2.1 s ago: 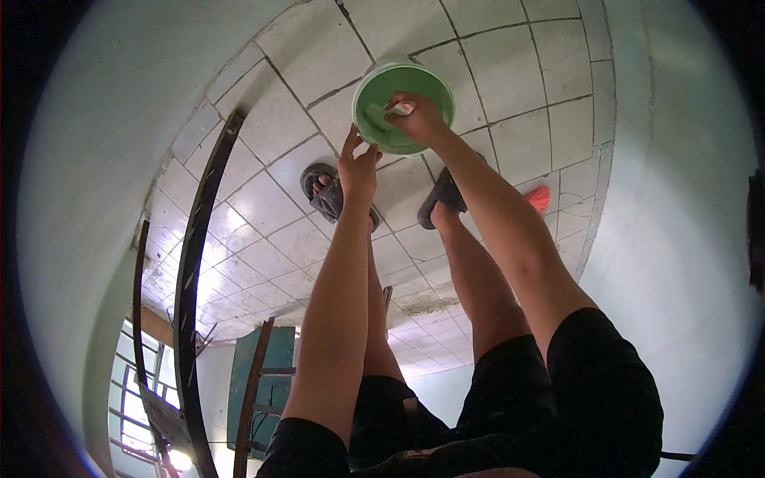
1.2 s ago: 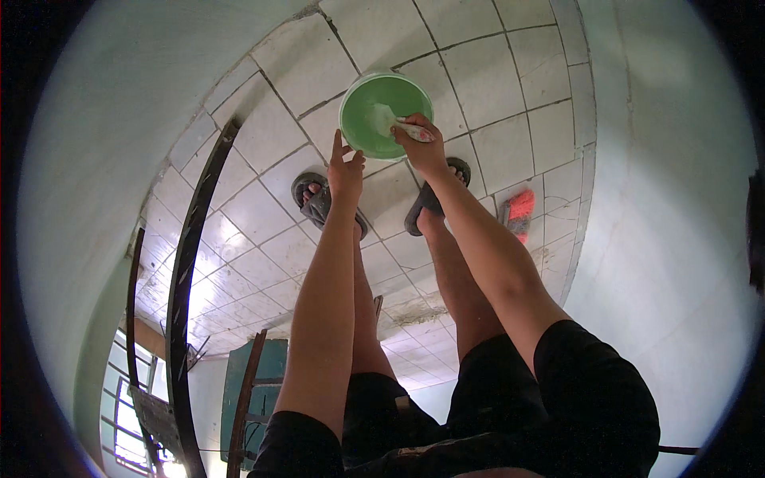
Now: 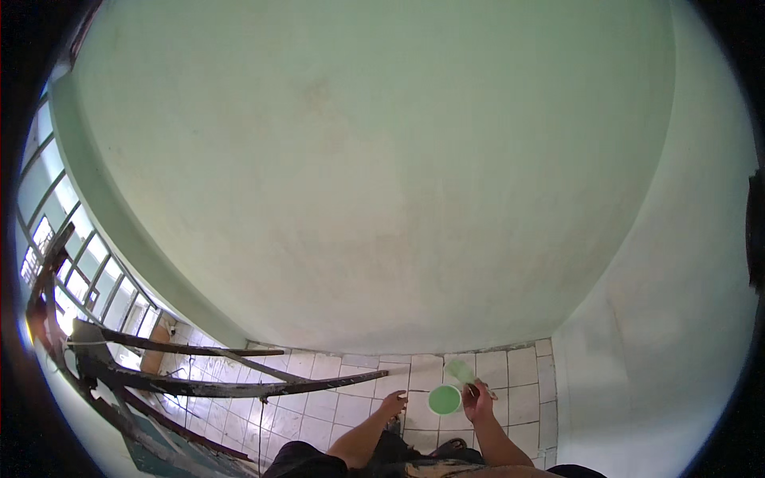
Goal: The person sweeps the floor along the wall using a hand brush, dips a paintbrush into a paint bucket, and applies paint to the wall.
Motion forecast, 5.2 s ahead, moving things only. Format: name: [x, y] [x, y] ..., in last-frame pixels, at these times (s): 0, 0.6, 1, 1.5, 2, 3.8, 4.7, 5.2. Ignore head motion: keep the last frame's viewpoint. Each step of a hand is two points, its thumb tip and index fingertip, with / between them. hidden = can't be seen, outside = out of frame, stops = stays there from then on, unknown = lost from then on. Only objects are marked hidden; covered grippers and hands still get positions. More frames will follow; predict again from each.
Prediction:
white paintbrush with red handle tip: [469, 379] [476, 358] [455, 342] [411, 272] [417, 316] [401, 324] [425, 303] [406, 194]
left hand: [407, 398]/[406, 391] [384, 344]/[382, 336] [332, 247]/[335, 238] [314, 154]/[310, 150] [347, 303]/[339, 299] unknown
right hand: [478, 382]/[478, 383] [489, 365]/[486, 363] [464, 350]/[462, 352] [417, 282]/[425, 280] [422, 324]/[427, 324] [412, 329]/[417, 333] [431, 315]/[435, 320] [411, 209]/[422, 211]

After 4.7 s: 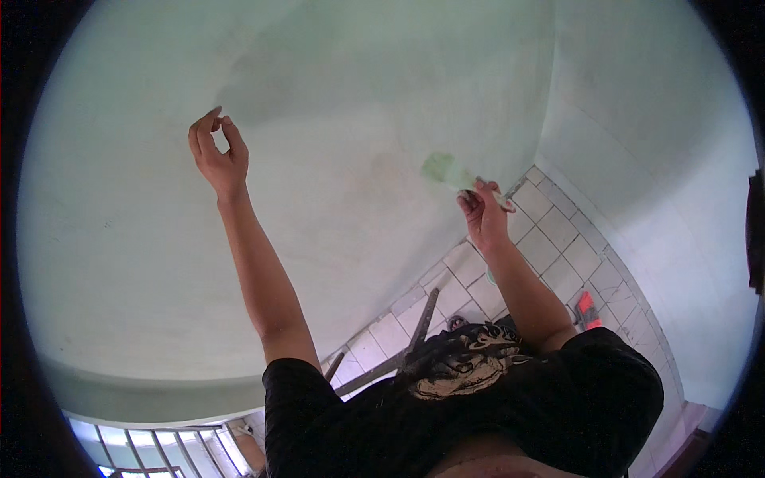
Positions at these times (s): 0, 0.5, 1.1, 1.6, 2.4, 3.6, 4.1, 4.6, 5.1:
white paintbrush with red handle tip: [464, 179] [391, 82] [408, 143] [347, 16] [377, 58] [404, 146] [355, 85] [382, 104] [410, 168]
left hand: [221, 119]/[222, 116] [266, 128]/[250, 156] [261, 125]/[244, 154] stops
right hand: [479, 185]/[484, 187] [411, 90]/[417, 89] [404, 135]/[412, 137] [354, 20]/[366, 19] [388, 69]/[399, 71] [403, 138]/[412, 141] [361, 86]/[373, 87] [385, 99]/[397, 99] [413, 168]/[420, 169]

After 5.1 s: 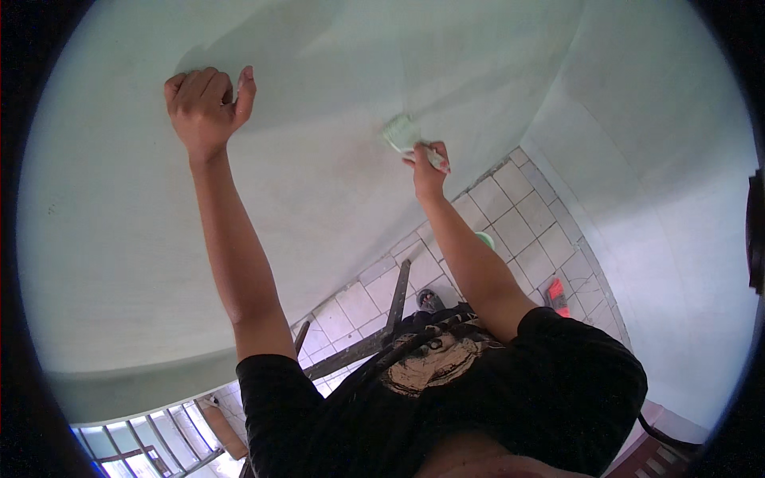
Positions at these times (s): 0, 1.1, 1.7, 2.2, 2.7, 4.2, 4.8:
white paintbrush with red handle tip: [415, 142] [415, 160] [425, 176] [414, 13] [411, 136] [430, 138] [412, 106]
left hand: [246, 65]/[221, 106] [249, 71]/[230, 111] [249, 75]/[229, 115] [253, 72]/[232, 112] [254, 78]/[236, 113] [256, 70]/[234, 109] unknown
right hand: [418, 143]/[426, 145] [417, 160]/[422, 163] [423, 174]/[428, 176] [428, 33]/[439, 39] [416, 132]/[423, 135] [432, 133]/[439, 135] [419, 111]/[429, 116]

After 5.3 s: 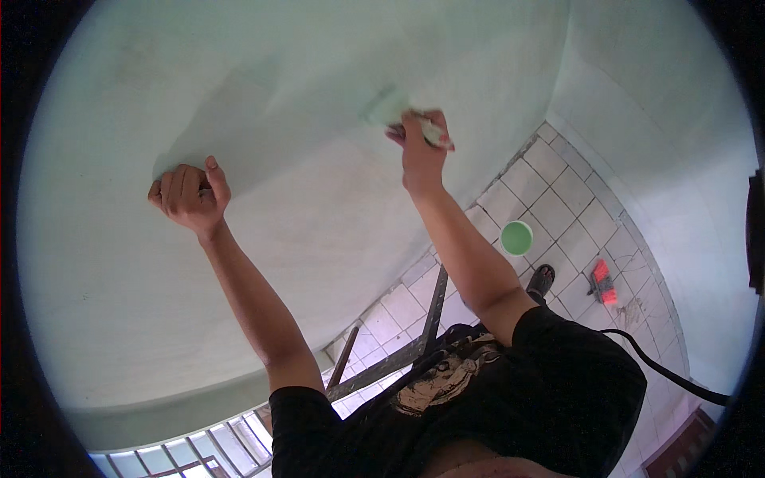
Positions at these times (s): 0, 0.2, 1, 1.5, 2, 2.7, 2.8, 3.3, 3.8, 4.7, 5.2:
white paintbrush with red handle tip: [406, 116] [389, 84] [404, 149] [411, 186] [419, 181] [391, 148] [415, 179] [471, 202] [425, 156] [429, 166] [430, 170]
left hand: [207, 151]/[206, 189] [204, 150]/[204, 189] [200, 153]/[201, 189] [201, 154]/[200, 189] [202, 150]/[202, 187] [206, 146]/[204, 186] [206, 145]/[204, 184] [274, 167]/[244, 168] [296, 196]/[280, 195] [315, 203]/[297, 208] [319, 204]/[300, 208]
right hand: [407, 119]/[415, 122] [405, 97]/[414, 98] [414, 159]/[420, 162] [414, 187]/[417, 190] [420, 184]/[424, 186] [398, 152]/[408, 153] [417, 177]/[424, 179] [476, 202]/[479, 195] [439, 159]/[434, 155] [392, 113]/[380, 107] [437, 172]/[428, 168]

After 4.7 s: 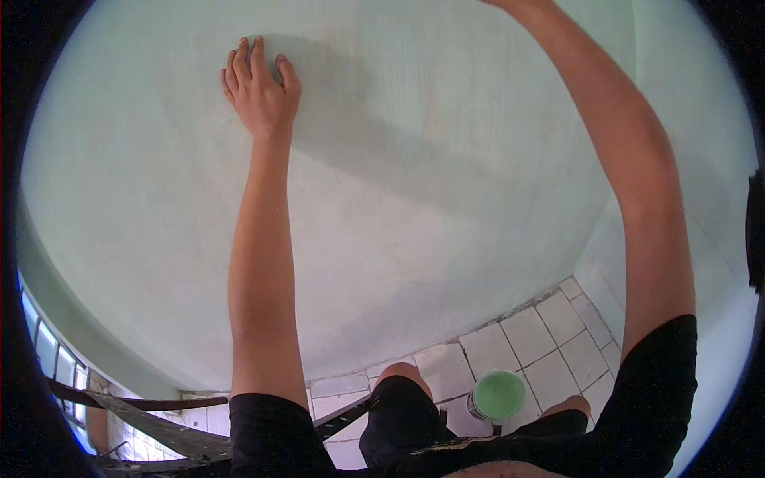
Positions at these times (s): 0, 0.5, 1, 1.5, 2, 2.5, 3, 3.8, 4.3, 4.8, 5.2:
white paintbrush with red handle tip: [440, 116] [438, 142] [445, 126] outside [425, 120] [442, 63] [410, 94] [416, 63] [399, 80] [424, 181] [416, 128]
right hand: outside [446, 145]/[435, 140] [462, 137]/[443, 125] outside [432, 128]/[420, 121] [455, 78]/[437, 61] [427, 114]/[414, 101] [418, 82]/[406, 71] [406, 92]/[401, 84] [439, 193]/[423, 188] [428, 137]/[420, 127]

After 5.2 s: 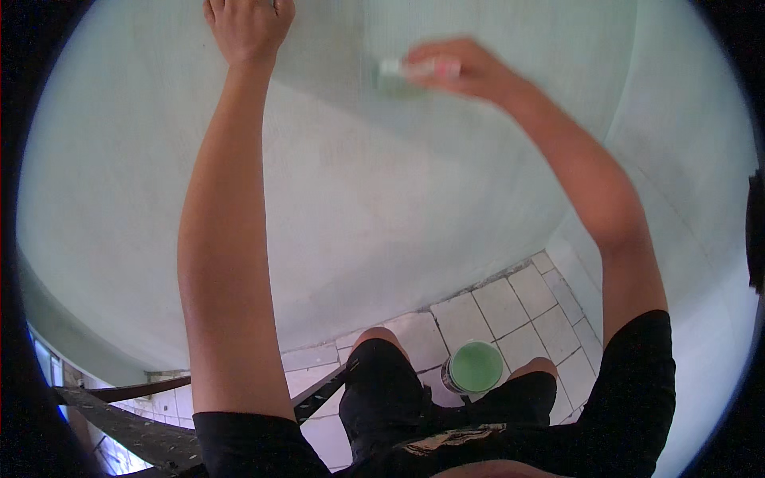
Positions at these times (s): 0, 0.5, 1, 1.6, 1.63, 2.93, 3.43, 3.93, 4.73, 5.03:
white paintbrush with red handle tip: [412, 71] [430, 231] [424, 122] [407, 53] [391, 36] [415, 188] [422, 304] [432, 304] [462, 215] outside
left hand: outside outside outside outside outside outside [271, 45]/[255, 18] [268, 59]/[253, 30] [272, 47]/[259, 29] [273, 44]/[264, 25]
right hand: [426, 81]/[417, 71] [415, 246]/[413, 230] [417, 123]/[429, 131] [411, 44]/[423, 42] [411, 31]/[421, 34] [411, 188]/[421, 187] [420, 303]/[423, 308] [429, 300]/[433, 304] [462, 212]/[464, 221] outside

